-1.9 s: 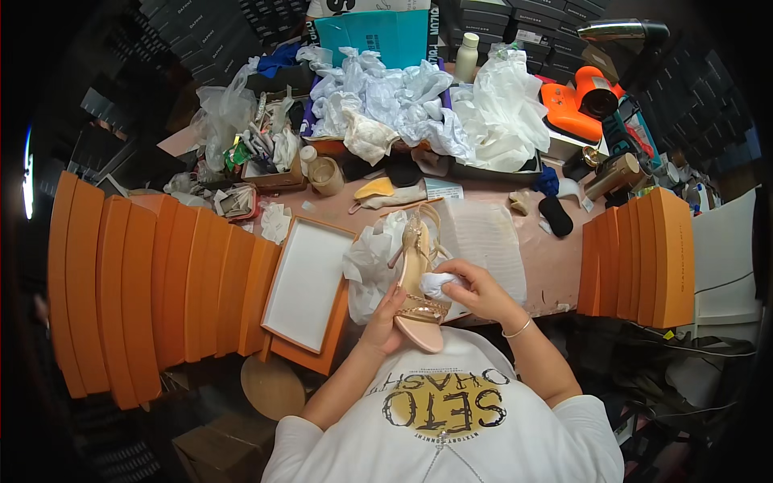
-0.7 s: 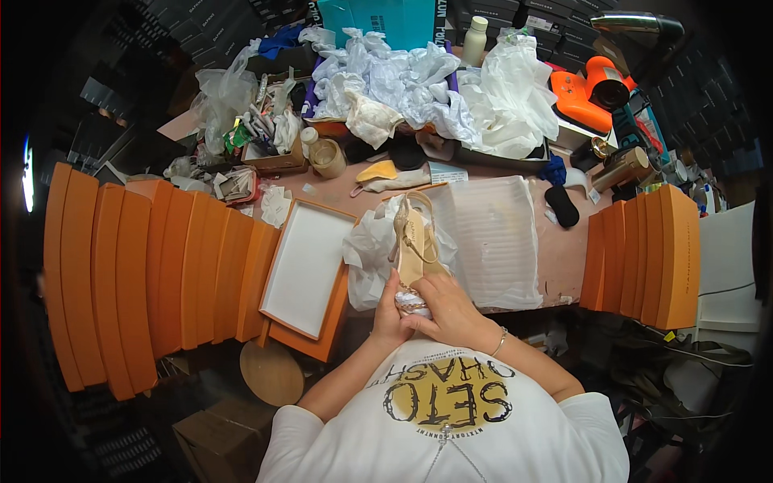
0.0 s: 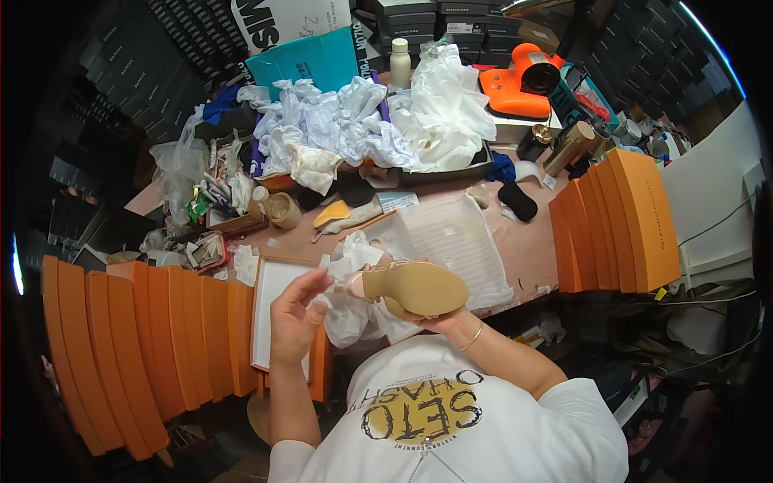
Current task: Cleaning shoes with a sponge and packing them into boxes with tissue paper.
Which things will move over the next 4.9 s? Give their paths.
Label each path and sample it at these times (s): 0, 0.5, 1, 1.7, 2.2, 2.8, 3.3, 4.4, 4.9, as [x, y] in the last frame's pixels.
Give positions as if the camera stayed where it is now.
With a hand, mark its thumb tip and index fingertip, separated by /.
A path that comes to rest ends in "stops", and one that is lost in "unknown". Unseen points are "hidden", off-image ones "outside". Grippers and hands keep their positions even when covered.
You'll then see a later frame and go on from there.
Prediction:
rose-gold high-heeled sandal: [408, 286] [411, 332] [365, 304] [331, 313] [368, 330] [321, 332] [302, 306] [305, 323] [361, 291]
yellow and white sponge: [331, 214] [331, 214] [331, 214] [353, 237] [395, 294] [328, 248] [270, 192] [313, 230] [370, 313]
translucent ribbed wrapping sheet: [459, 248] [459, 248] [430, 274] [453, 266] stops
left hand: [324, 303]/[326, 272] [369, 333]/[412, 300] [328, 318]/[383, 302] [335, 334]/[361, 312] [352, 322]/[385, 316] [321, 328]/[363, 317] [312, 326]/[346, 298] [315, 322]/[343, 309] [354, 296]/[376, 280]
right hand: [429, 259]/[405, 270] [405, 302]/[398, 297] [426, 246]/[424, 243] [367, 234]/[348, 235] [398, 308]/[400, 294] [326, 258]/[319, 250] [276, 203]/[260, 192] [313, 237]/[316, 232] [376, 320]/[384, 313]

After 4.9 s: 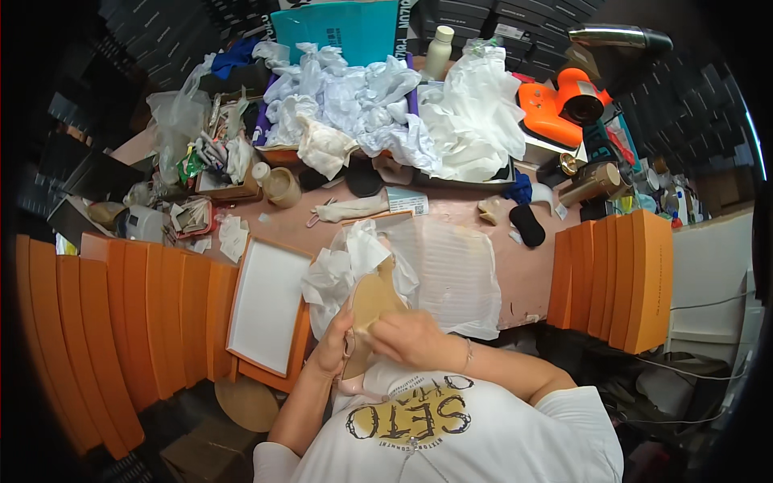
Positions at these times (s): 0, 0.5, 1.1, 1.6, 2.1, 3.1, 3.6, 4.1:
rose-gold high-heeled sandal: [367, 320] [355, 333] [349, 344] [351, 339] [347, 340] [248, 304] stops
rose-gold high-heeled sandal: [386, 273] [386, 273] [386, 273] [386, 273] [386, 273] [386, 273] [377, 287] [390, 274]
yellow and white sponge: [366, 330] [354, 322] [357, 343] [344, 368] [334, 372] [419, 272] [417, 289] [467, 259]
left hand: [351, 309]/[374, 291] [335, 310]/[366, 304] [324, 325]/[353, 314] [317, 324]/[354, 321] [301, 337]/[345, 316] [265, 295]/[234, 267] [384, 288]/[389, 281] [365, 279]/[370, 277]
right hand: [371, 338]/[381, 334] [357, 329]/[368, 323] [362, 338]/[369, 332] [354, 357]/[361, 350] [348, 380]/[352, 373] [416, 274]/[420, 274] [411, 290]/[410, 287] [461, 254]/[453, 261]

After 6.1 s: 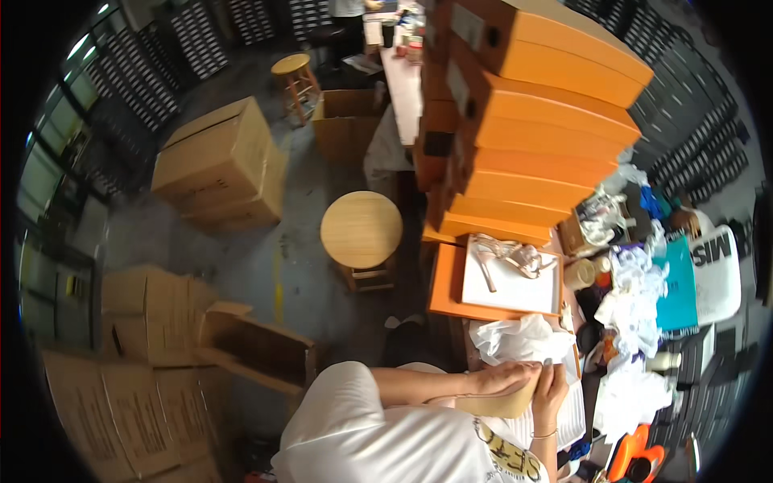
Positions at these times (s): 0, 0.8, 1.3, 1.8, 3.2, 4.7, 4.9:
rose-gold high-heeled sandal: [493, 400] [539, 392] [568, 393] [537, 369] [570, 389] [552, 394] [546, 380]
yellow and white sponge: hidden [538, 383] [570, 373] [517, 373] [578, 403] [571, 400] [571, 400]
left hand: [533, 369]/[544, 364] [538, 359]/[540, 363] [569, 364]/[559, 372] [544, 332]/[543, 353] [572, 358]/[559, 365] [542, 377]/[565, 359] [546, 366]/[543, 367]
right hand: [544, 376]/[540, 387] [523, 396]/[528, 403] [567, 376]/[565, 382] [515, 383]/[522, 385] [591, 393]/[582, 393] [551, 389]/[573, 375] [552, 379]/[576, 367]

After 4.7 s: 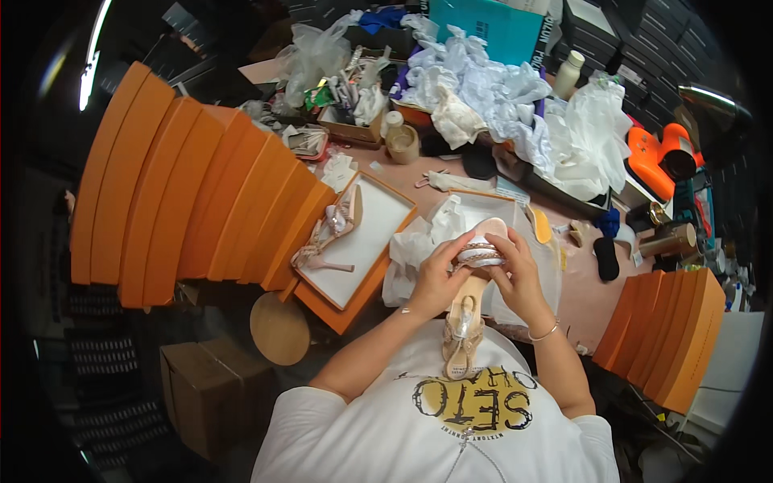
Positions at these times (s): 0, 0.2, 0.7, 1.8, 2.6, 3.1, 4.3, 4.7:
rose-gold high-heeled sandal: [471, 296] [453, 291] [481, 267] [484, 276] [484, 289] [481, 274] [484, 271] [470, 259]
small white tissue wad: [479, 251] [461, 249] [484, 230] [497, 259] [493, 267] [486, 240] [555, 311] [569, 277]
left hand: [466, 272]/[464, 234] [454, 265]/[464, 256] [479, 250]/[473, 230] [483, 277]/[480, 248] [481, 270]/[497, 274] [463, 246]/[493, 263] [484, 248]/[491, 253] [467, 245]/[478, 254]
right hand: [485, 271]/[486, 238] [476, 263]/[481, 226] [488, 298]/[499, 252] [586, 287]/[583, 281] [488, 282]/[498, 255] [489, 260]/[500, 226] [536, 318]/[556, 299] [558, 281]/[564, 270]

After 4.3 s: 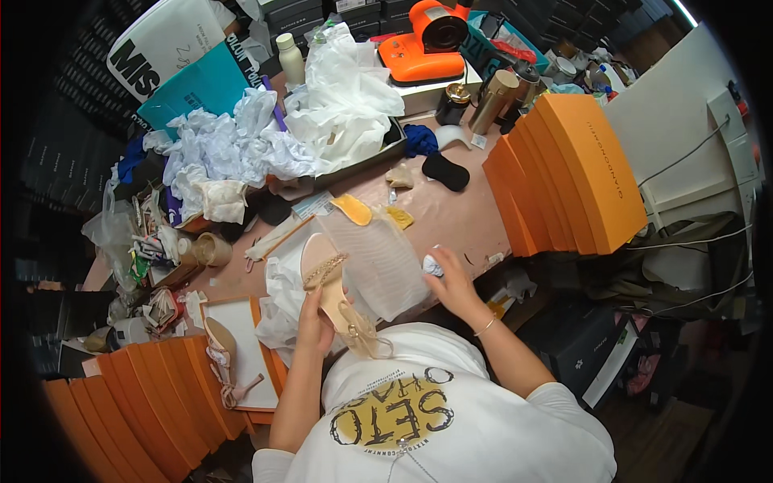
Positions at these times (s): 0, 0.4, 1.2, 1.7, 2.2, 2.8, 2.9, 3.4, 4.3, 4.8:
rose-gold high-heeled sandal: [223, 359] [223, 359] [223, 359] [232, 359] [248, 348] [243, 354] stops
rose-gold high-heeled sandal: [337, 298] [323, 295] [324, 281] stops
small white tissue wad: [217, 350] [217, 350] [217, 350] [209, 348] [212, 321] [162, 140] [162, 140] hidden hidden hidden
small white tissue wad: [432, 266] [423, 224] hidden hidden hidden hidden hidden hidden hidden hidden
long white tissue sheet: hidden hidden hidden hidden hidden hidden [286, 157] [286, 157] [316, 218] [318, 280]
left hand: [318, 284]/[333, 276] [311, 288]/[328, 283] [292, 326]/[267, 317] [254, 367]/[247, 356] [257, 367]/[255, 354] [231, 354]/[217, 334] [228, 312]/[215, 289] [261, 163]/[259, 142] [310, 270]/[305, 242] [293, 275]/[287, 261]
right hand: [421, 286]/[424, 255] [415, 237]/[414, 222] [290, 262]/[278, 245] [235, 346]/[221, 336] [230, 329]/[225, 325] [235, 186]/[226, 167] [253, 192]/[248, 180] [264, 113]/[258, 111] [311, 162]/[305, 161] [314, 243]/[311, 243]

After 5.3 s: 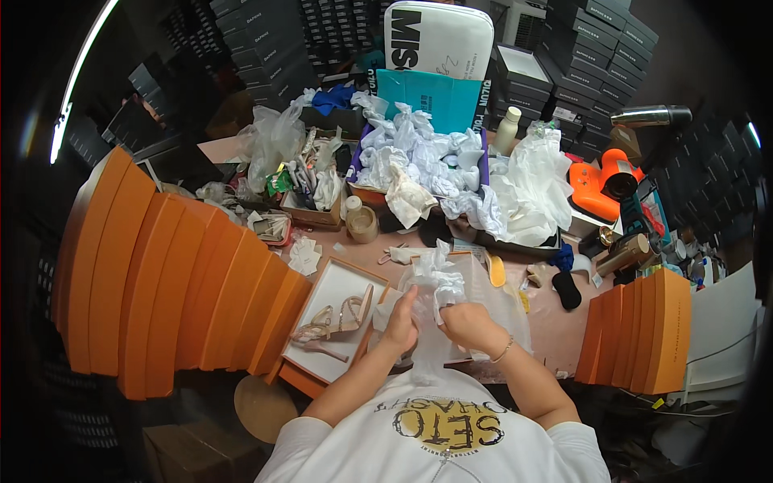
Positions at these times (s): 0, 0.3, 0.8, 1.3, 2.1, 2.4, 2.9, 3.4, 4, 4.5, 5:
long white tissue sheet: [435, 296] [418, 292] [413, 280] [417, 282] [429, 287] [433, 269] [424, 270] [439, 262] [470, 289] [463, 278] [465, 296]
crumpled white tissue sheet: hidden hidden [384, 163] [405, 169] [442, 332] [454, 320] [445, 306] [450, 322] [465, 338] [462, 332] [465, 328]
left hand: [419, 291]/[428, 284] [417, 288]/[417, 281] [407, 272]/[403, 267] [399, 265]/[404, 261] [438, 306]/[441, 289] [438, 296]/[441, 278] [421, 283]/[425, 275] [442, 296]/[441, 283] [448, 296]/[455, 288] [449, 305]/[452, 284] [450, 295]/[454, 276]
right hand: [438, 323]/[449, 323] [432, 315]/[442, 309] [392, 162]/[389, 141] [429, 148]/[431, 146] [475, 307]/[478, 283] [476, 273]/[483, 255] [471, 309]/[464, 305] [536, 381]/[533, 386] [495, 319]/[497, 313] [488, 310]/[490, 305] [501, 332]/[501, 312]

